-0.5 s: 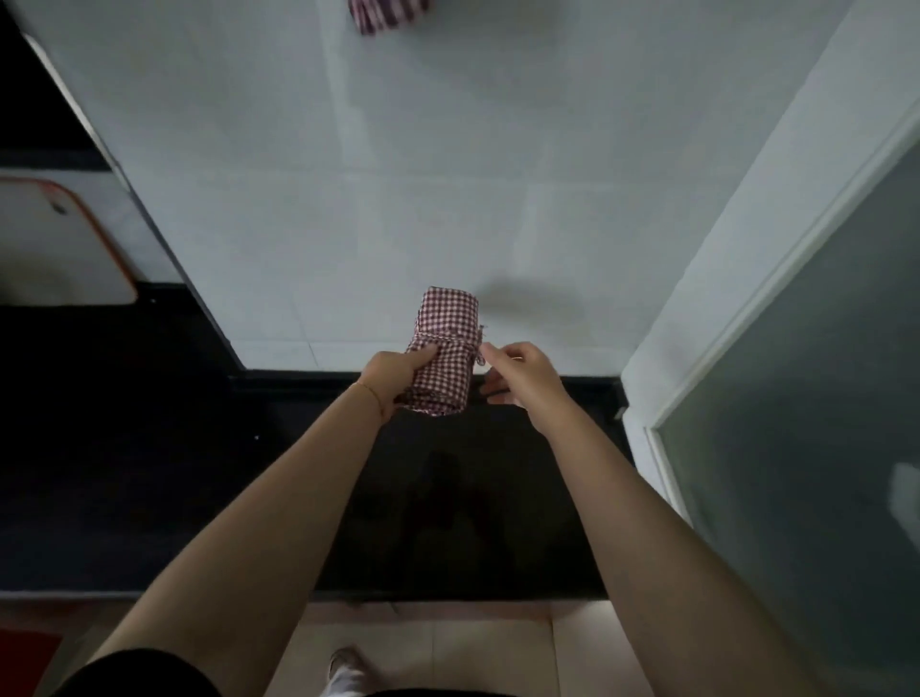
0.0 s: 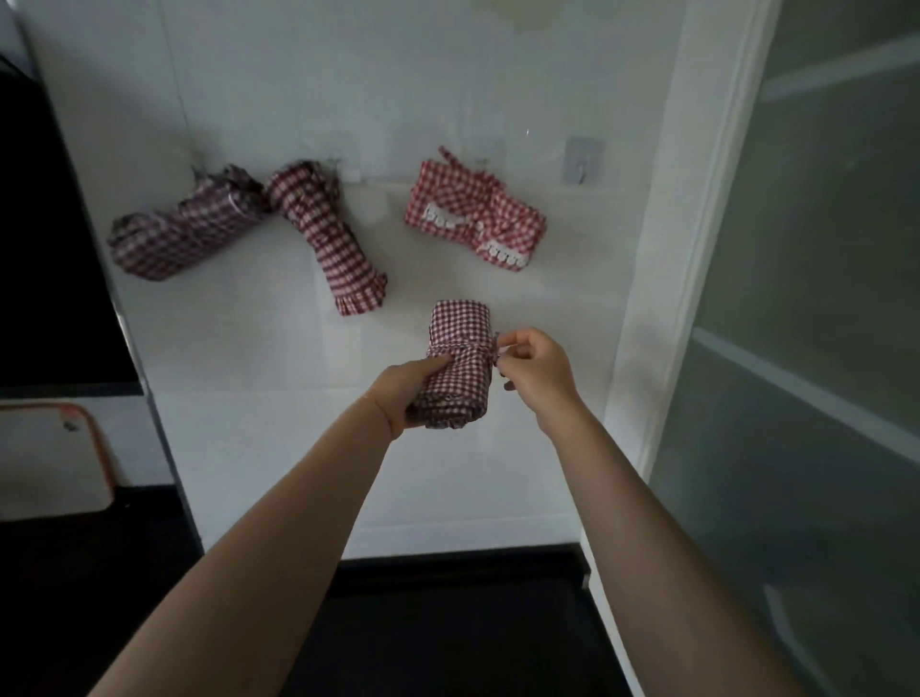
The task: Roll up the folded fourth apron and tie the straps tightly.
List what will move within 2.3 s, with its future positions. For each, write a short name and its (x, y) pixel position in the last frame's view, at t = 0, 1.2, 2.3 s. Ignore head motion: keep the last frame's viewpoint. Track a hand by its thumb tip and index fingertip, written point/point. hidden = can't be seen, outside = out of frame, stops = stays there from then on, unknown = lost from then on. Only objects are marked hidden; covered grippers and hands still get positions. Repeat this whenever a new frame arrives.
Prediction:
rolled maroon small-check apron: (459, 364) (573, 208) (580, 234)
left hand: (454, 357)/(446, 376) (562, 152)/(541, 131) (573, 200)/(553, 165)
right hand: (501, 361)/(497, 346) (606, 159)/(594, 150) (591, 195)/(591, 192)

